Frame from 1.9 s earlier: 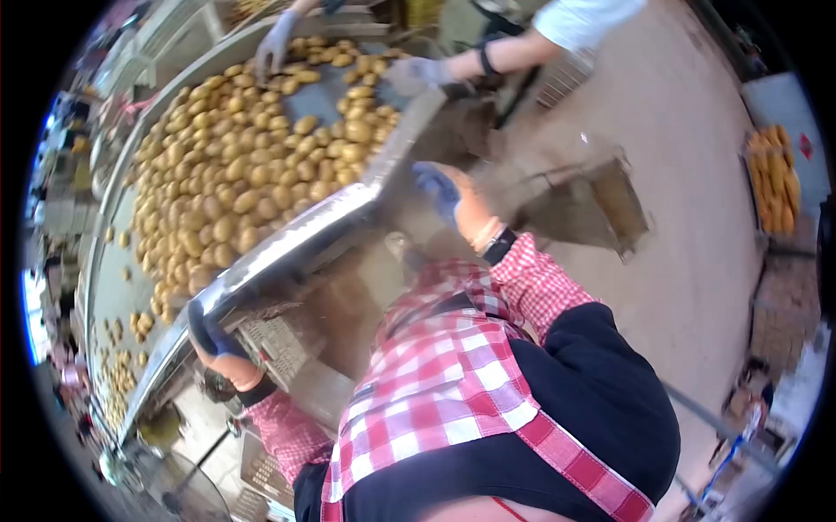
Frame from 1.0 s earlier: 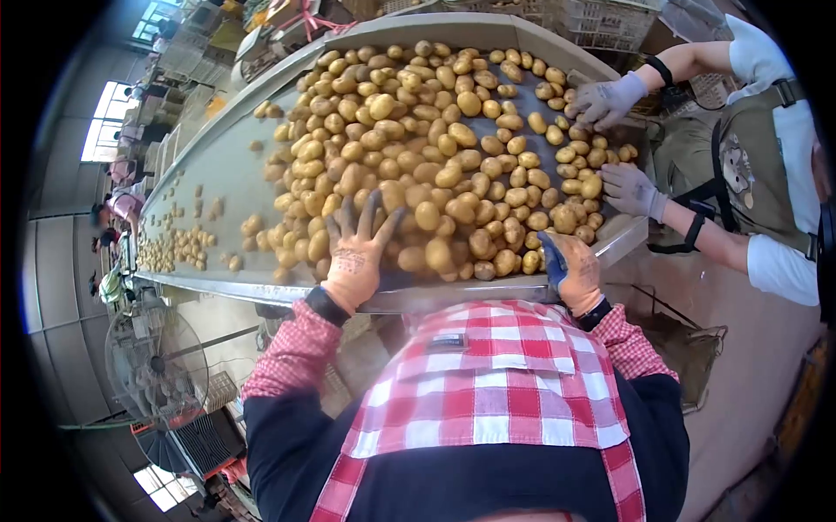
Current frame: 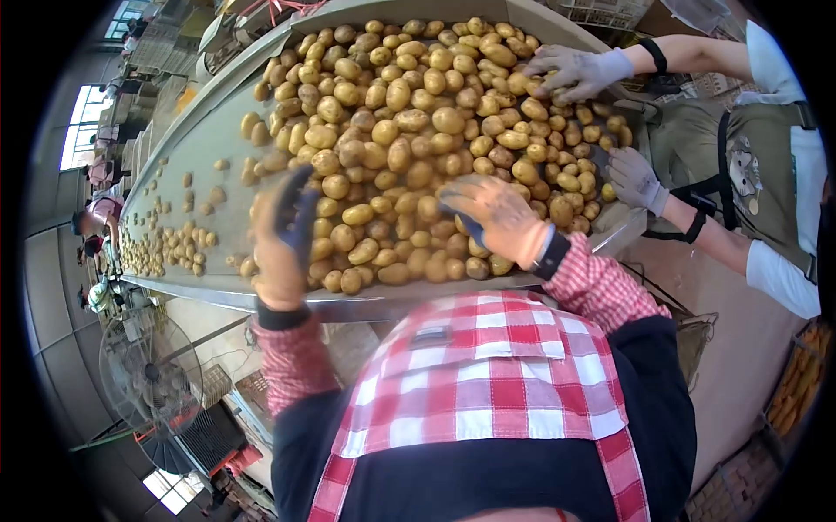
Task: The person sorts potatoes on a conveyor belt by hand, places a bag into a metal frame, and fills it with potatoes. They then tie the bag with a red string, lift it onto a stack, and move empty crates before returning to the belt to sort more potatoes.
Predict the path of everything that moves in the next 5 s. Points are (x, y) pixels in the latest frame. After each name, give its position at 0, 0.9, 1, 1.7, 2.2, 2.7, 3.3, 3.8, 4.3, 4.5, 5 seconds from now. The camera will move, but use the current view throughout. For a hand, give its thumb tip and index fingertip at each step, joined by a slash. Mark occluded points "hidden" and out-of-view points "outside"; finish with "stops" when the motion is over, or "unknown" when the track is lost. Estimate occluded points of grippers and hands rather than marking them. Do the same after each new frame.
round yellow potato: hidden hidden hidden hidden hidden hidden hidden hidden (416, 125) (534, 173) (544, 240)
left hand: (312, 196)/(305, 170) (362, 230)/(362, 208) (363, 230)/(362, 208) (290, 243)/(287, 221) (282, 219)/(282, 200) (271, 230)/(282, 214) (285, 227)/(287, 205) (266, 222)/(268, 201) (217, 250)/(214, 232) (242, 255)/(224, 233) (361, 251)/(344, 192)
right hand: (466, 214)/(446, 200) (442, 206)/(420, 191) (444, 206)/(421, 188) (460, 157)/(450, 146) unknown

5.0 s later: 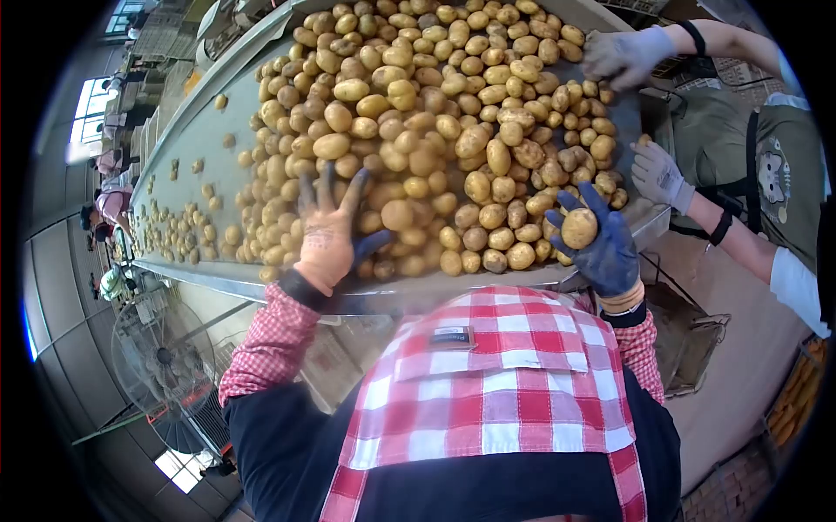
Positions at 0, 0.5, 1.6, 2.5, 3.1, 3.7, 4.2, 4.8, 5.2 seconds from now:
round yellow potato: (579, 227) (563, 217) (562, 229) (549, 240) (570, 252) (594, 266) (581, 261) (599, 249) (582, 253)
large oval potato: hidden hidden hidden (527, 212) (554, 221) (583, 231) (571, 229) (597, 217) (574, 220)
left hand: (387, 233)/(369, 171) (502, 222)/(510, 167) (441, 200)/(439, 154) (477, 242)/(491, 191) (327, 235)/(330, 180) (352, 262)/(347, 214) (409, 238)/(409, 191) (382, 205)/(386, 168) (346, 182)/(378, 181)
right hand: (619, 210)/(581, 182) (579, 199)/(549, 178) (582, 208)/(549, 187) (549, 206)/(517, 184) (586, 215)/(546, 187) (609, 238)/(578, 195) (597, 232)/(563, 194) (620, 220)/(595, 187) (607, 212)/(565, 182)

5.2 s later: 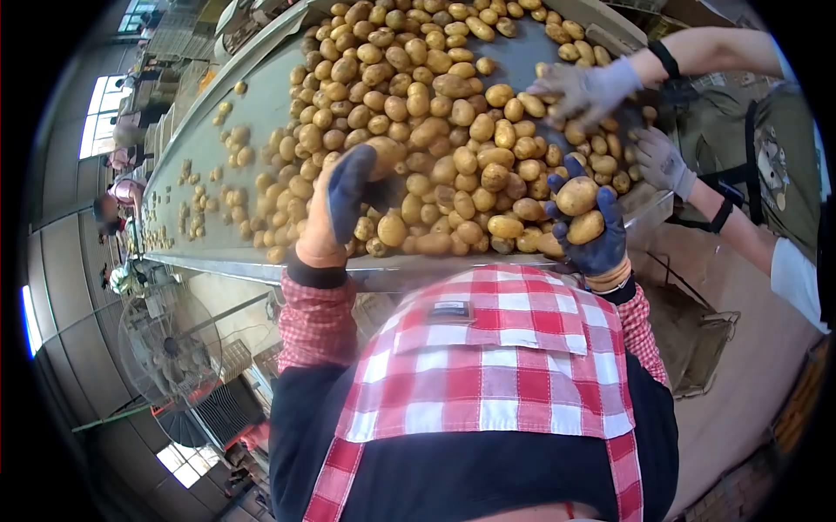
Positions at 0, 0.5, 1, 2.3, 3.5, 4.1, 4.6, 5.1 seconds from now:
round yellow potato: (585, 227) (551, 238) (548, 217) hidden hidden hidden hidden hidden
large oval potato: (576, 196) (527, 212) (526, 186) hidden hidden hidden hidden hidden
yellow potato: (379, 158) (404, 205) hidden hidden hidden hidden hidden hidden
left hand: (367, 152)/(395, 156) (395, 212)/(392, 187) (357, 194)/(330, 176) (441, 159)/(447, 133) (474, 166)/(529, 149) (388, 104)/(385, 64) (353, 161)/(345, 135) (352, 156)/(350, 136)
right hand: (607, 187)/(567, 162) (560, 188)/(523, 167) (578, 164)/(525, 144) (615, 100)/(615, 55) (589, 224)/(586, 203) (570, 210)/(562, 188) (546, 128)/(538, 110) (521, 138)/(511, 105)

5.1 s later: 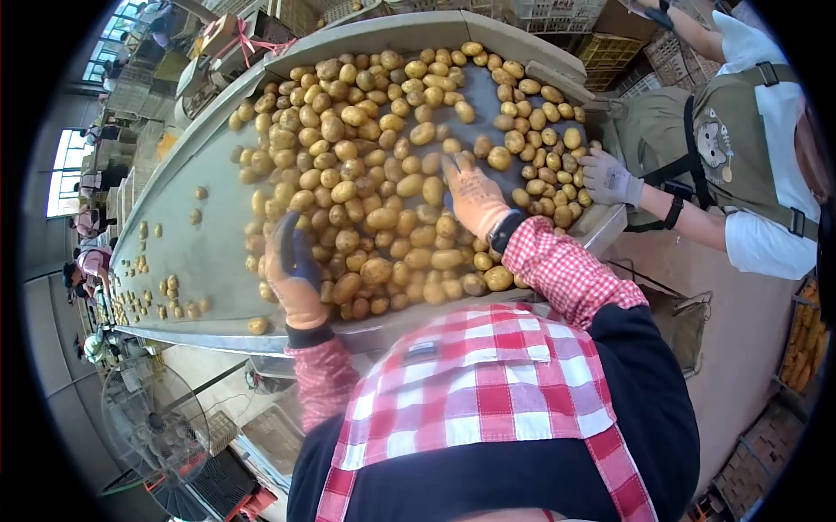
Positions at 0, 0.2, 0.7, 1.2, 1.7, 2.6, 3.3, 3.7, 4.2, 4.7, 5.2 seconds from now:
handful of small potatoes: hidden hidden (506, 205) (494, 228) (449, 85) hidden hidden hidden hidden hidden hidden
handful of small potatoes: hidden hidden hidden hidden hidden hidden hidden (352, 58) (303, 119) hidden hidden
left hand: (298, 234)/(294, 214) (316, 232)/(312, 211) (407, 187)/(417, 165) (471, 212)/(473, 182) (269, 229)/(264, 212) (291, 236)/(291, 214) (277, 245)/(279, 225) (271, 253)/(275, 233) (219, 270)/(223, 247) (193, 280)/(195, 256) (159, 311)/(153, 291)
right hand: (459, 188)/(446, 156) (458, 174)/(449, 151) (508, 192)/(495, 184) (502, 209)/(483, 200) (491, 40)/(448, 51) (403, 218)/(384, 197) (366, 50)/(356, 42) (353, 54)/(350, 40) (302, 81)/(305, 78) (335, 178)/(303, 161) (197, 124)/(176, 106)

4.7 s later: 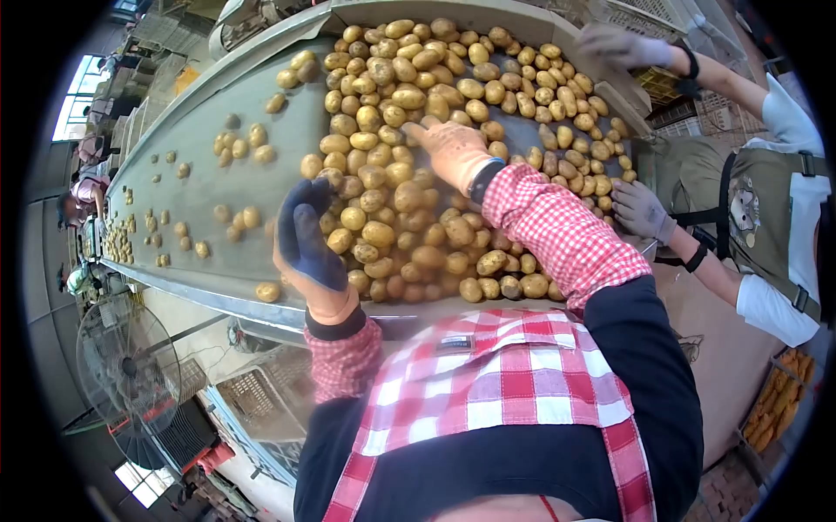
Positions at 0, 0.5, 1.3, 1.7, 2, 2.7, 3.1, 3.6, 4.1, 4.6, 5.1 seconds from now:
left hand: (301, 209)/(303, 183) (233, 239)/(224, 214) (203, 261)/(188, 245) (236, 241)/(219, 211) (215, 237)/(207, 209) (340, 298)/(349, 256) (361, 262)/(395, 225) (457, 180)/(485, 153) (491, 307)/(526, 279) (461, 164)/(483, 131) (463, 229)/(471, 198)
right hand: (445, 146)/(414, 121) (409, 46)/(383, 14) (424, 126)/(413, 95) (401, 195)/(381, 175) (365, 184)/(342, 173) unknown

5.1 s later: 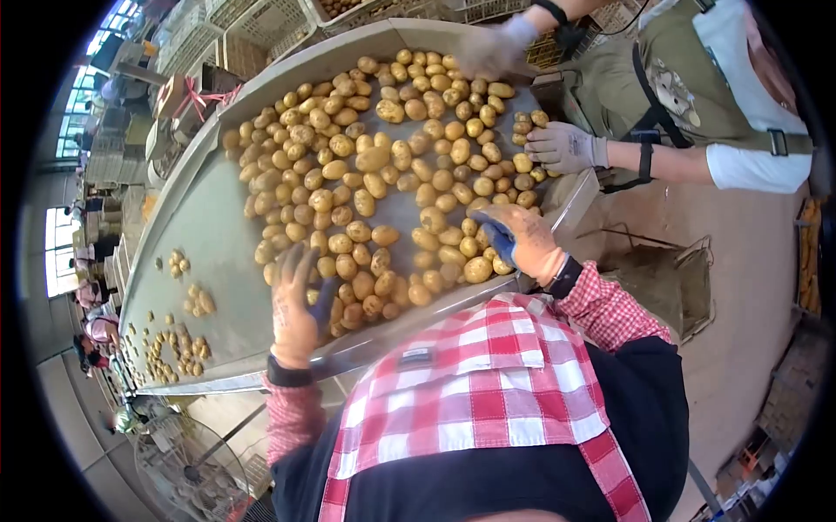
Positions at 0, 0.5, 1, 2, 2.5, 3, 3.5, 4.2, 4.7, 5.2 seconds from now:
handful of small potatoes: hidden hidden hidden hidden hidden hidden hidden (506, 205) (457, 242) hidden
left hand: (327, 280)/(315, 248) (369, 287)/(358, 257) (364, 247)/(359, 220) (430, 202)/(426, 170) (368, 239)/(394, 199) (319, 234)/(318, 203) (318, 288)/(311, 268) (416, 286)/(434, 277) (411, 249)/(401, 218) (249, 334)/(234, 319)
right hand: (491, 226)/(478, 208) (436, 236)/(423, 220) (458, 248)/(443, 233) (469, 202)/(448, 193) (522, 207)/(514, 192) (459, 235)/(439, 229) (427, 263)/(402, 261) (521, 181)/(486, 167) (460, 218)/(432, 215) (343, 85)/(326, 71)

